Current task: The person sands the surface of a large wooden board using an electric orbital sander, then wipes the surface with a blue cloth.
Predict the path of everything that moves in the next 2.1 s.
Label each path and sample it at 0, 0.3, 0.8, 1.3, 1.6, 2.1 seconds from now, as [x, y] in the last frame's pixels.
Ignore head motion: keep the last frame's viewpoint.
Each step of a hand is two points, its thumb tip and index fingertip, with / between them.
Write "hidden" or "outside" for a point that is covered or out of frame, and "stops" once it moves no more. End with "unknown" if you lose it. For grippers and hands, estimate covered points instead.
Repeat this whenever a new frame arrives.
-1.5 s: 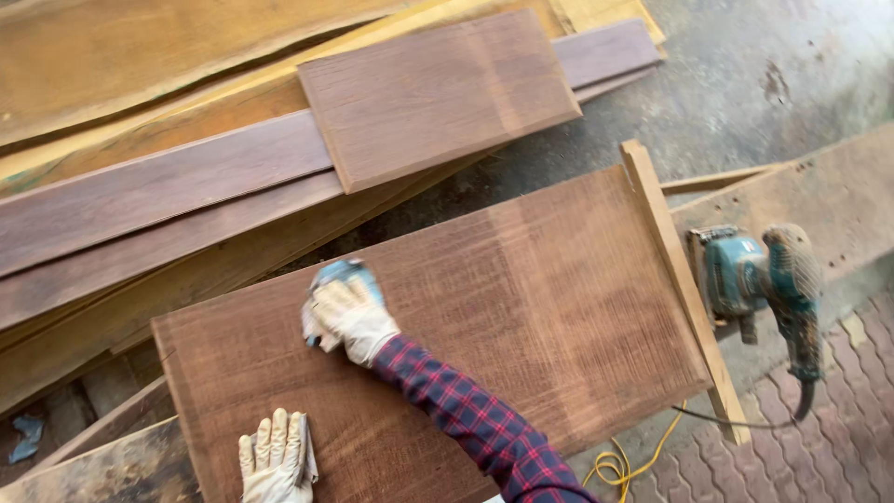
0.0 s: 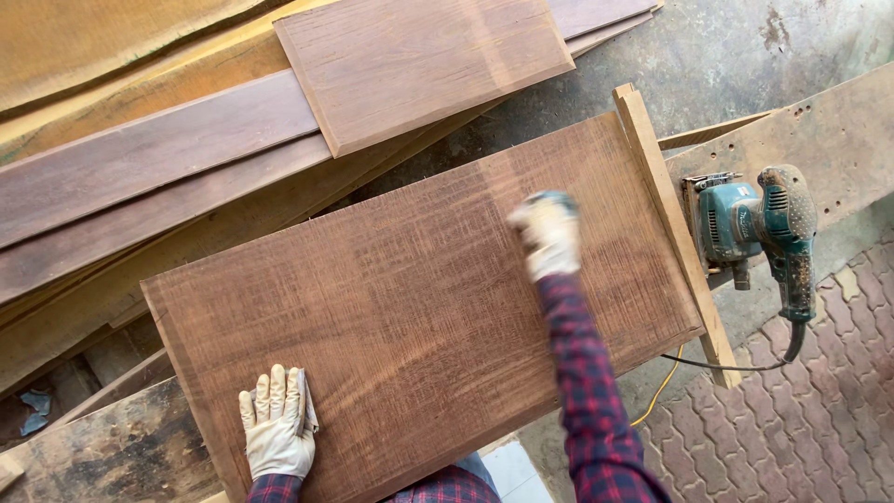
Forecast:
blue cloth: [546, 217] [400, 306] [564, 257] [614, 275] [362, 433] [390, 362]
left hand: [309, 411]/[292, 371] [309, 411]/[292, 373] [305, 411]/[288, 374] [303, 414]/[284, 377] [300, 414]/[282, 377] [289, 409]/[271, 370]
right hand: [516, 221]/[519, 224] [435, 286]/[429, 289] [521, 259]/[515, 257] [566, 268]/[558, 268] [384, 428]/[362, 402] [400, 377]/[401, 374]

